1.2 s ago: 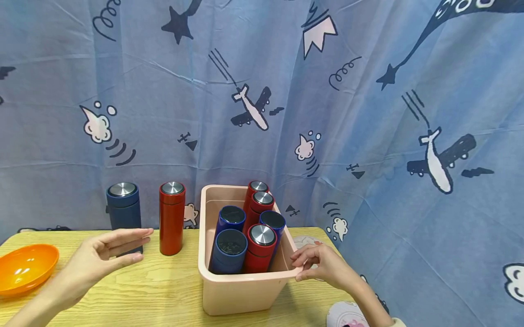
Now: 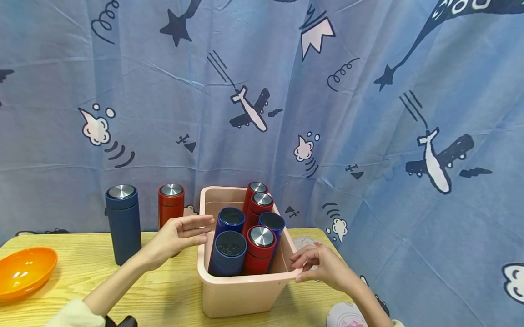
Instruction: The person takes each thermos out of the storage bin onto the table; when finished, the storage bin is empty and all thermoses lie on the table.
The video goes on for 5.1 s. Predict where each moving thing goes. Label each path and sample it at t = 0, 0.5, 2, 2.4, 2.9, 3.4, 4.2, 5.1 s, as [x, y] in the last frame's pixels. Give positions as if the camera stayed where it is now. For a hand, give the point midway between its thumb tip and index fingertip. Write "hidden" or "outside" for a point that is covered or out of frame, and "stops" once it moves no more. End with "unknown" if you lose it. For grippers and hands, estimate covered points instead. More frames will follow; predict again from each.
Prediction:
glossy blue thermos with black top: [229, 225] [229, 225] [228, 221] [227, 218] [226, 213] [224, 200] [200, 182] [168, 217]
left hand: [219, 228] [229, 220] [240, 216] [240, 208] [240, 194] [235, 177] [212, 148] [183, 185]

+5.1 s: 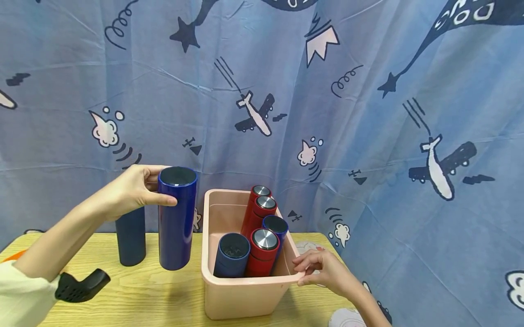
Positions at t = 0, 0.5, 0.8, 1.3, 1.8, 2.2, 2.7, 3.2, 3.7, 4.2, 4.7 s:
glossy blue thermos with black top: [176, 219] [168, 238] [163, 249] [163, 267] [168, 265] [172, 255] [170, 248] [167, 248] [151, 251] [118, 257] [92, 250]
left hand: [191, 188] [183, 211] [176, 221] [178, 237] [182, 235] [185, 227] [183, 221] [177, 220] [161, 220] [125, 224] [95, 218]

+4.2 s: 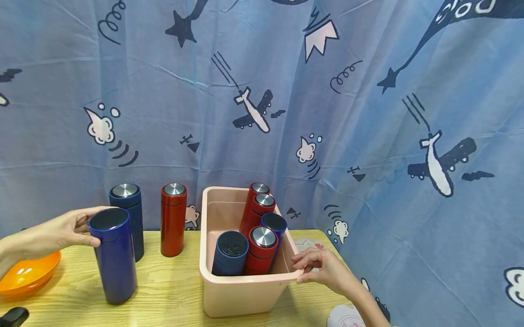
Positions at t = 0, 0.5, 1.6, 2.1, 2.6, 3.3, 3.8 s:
glossy blue thermos with black top: [115, 256] [89, 249] [85, 237] [84, 236] [84, 235] [83, 232] hidden
left hand: [122, 223] [91, 217] [85, 212] unknown

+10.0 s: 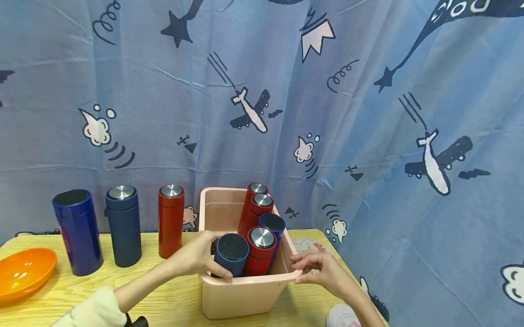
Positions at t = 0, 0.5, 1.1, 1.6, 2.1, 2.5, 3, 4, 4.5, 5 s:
matte navy thermos with black top: [230, 257] [228, 251] [228, 251] [228, 256] [229, 254] [220, 237] [206, 208] [154, 256] [150, 269] [151, 267]
left hand: [247, 260] [245, 247] [244, 247] [244, 255] [247, 253] [238, 224] [218, 180] [170, 226] [164, 240] [162, 240]

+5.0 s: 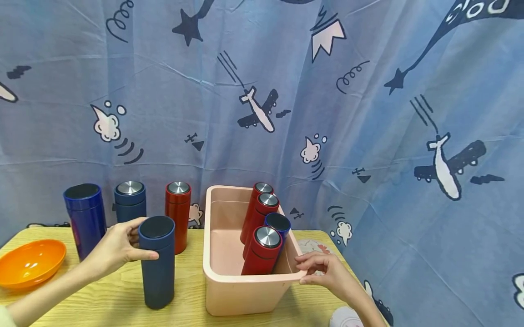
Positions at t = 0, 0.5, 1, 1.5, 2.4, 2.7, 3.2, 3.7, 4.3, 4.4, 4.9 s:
matte navy thermos with black top: [158, 263] [167, 257] [173, 249] [175, 242] stops
left hand: [169, 237] [177, 233] [184, 226] [185, 215] [180, 216] [179, 218] [182, 217] [173, 219] [153, 227] [154, 230] [169, 242]

